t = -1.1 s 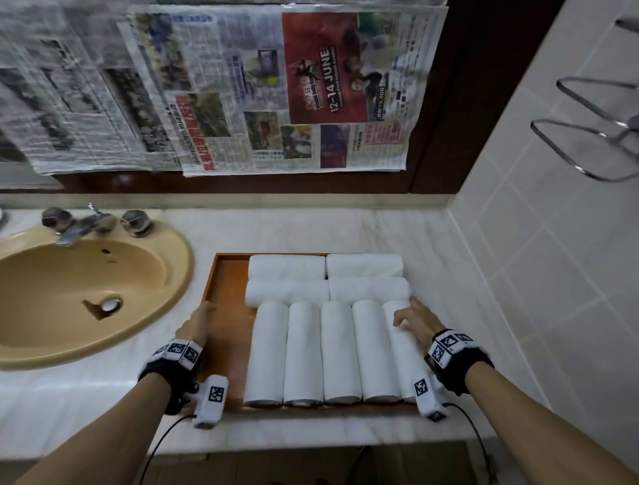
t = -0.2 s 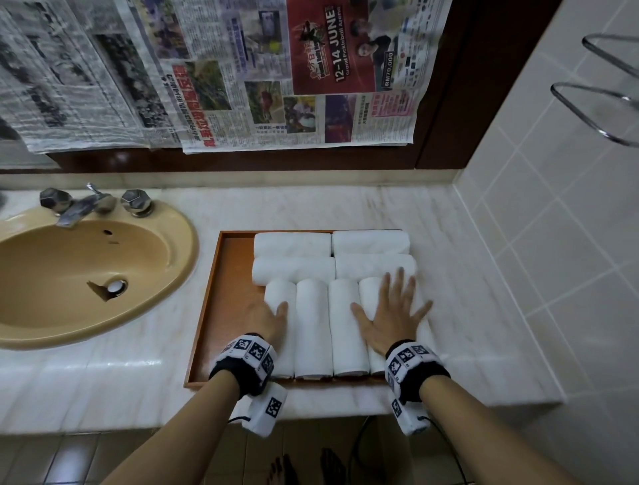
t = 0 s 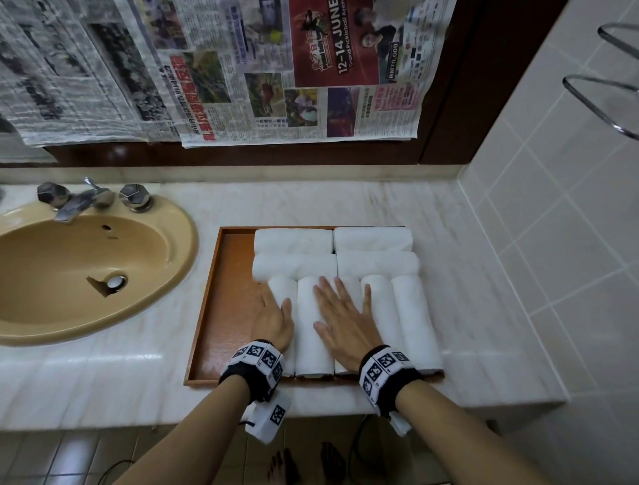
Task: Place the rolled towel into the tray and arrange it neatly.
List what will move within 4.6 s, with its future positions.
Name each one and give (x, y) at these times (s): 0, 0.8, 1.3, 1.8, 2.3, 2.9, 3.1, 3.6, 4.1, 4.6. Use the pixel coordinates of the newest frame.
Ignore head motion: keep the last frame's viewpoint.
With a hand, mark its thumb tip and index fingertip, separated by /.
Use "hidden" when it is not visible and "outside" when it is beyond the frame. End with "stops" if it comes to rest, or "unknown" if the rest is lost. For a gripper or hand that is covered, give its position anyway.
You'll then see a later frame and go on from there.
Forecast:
wooden tray of rolled white towels: (316, 300) (316, 300) (316, 300) (316, 300) (316, 309) (316, 309) (321, 311) (330, 315) (345, 315) (344, 311)
left hand: (286, 299)/(268, 286) (328, 308)/(314, 280) (372, 311)/(358, 280) (288, 282)/(267, 261) (225, 317)/(207, 321) (236, 291)/(211, 297) (240, 246)/(222, 240) (237, 275)/(227, 295) (259, 309)/(254, 325) (288, 297)/(281, 305)
right hand: (318, 320)/(320, 285) (344, 308)/(348, 282) (391, 302)/(396, 279) (388, 307)/(425, 292) (397, 290)/(442, 286) (414, 296)/(449, 330) (390, 301)/(406, 330) (393, 275)/(402, 290) (356, 278)/(375, 247) (311, 313)/(317, 284)

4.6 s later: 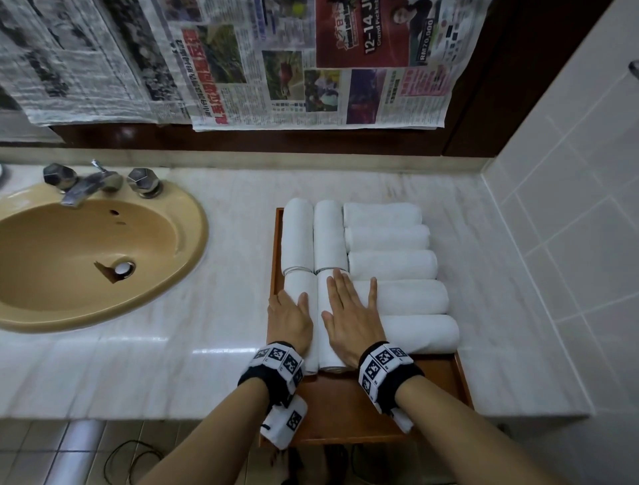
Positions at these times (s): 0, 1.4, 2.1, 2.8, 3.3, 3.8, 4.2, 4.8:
wooden tray of rolled white towels: (359, 310) (359, 310) (359, 310) (358, 305) (379, 292) (392, 283) (422, 262) (435, 255)
left hand: (301, 294)/(293, 301) (305, 240)/(289, 235) (304, 301)/(284, 279) (287, 302)/(275, 298) (315, 285)/(302, 282) (339, 290)/(327, 285) (380, 261)/(361, 257) (396, 252)/(380, 251)
right hand: (326, 312)/(333, 281) (331, 252)/(331, 227) (326, 309)/(338, 277) (354, 315)/(365, 282) (386, 294)/(404, 266) (423, 307)/(437, 269) (457, 278)/(470, 246) (479, 265)/(485, 238)

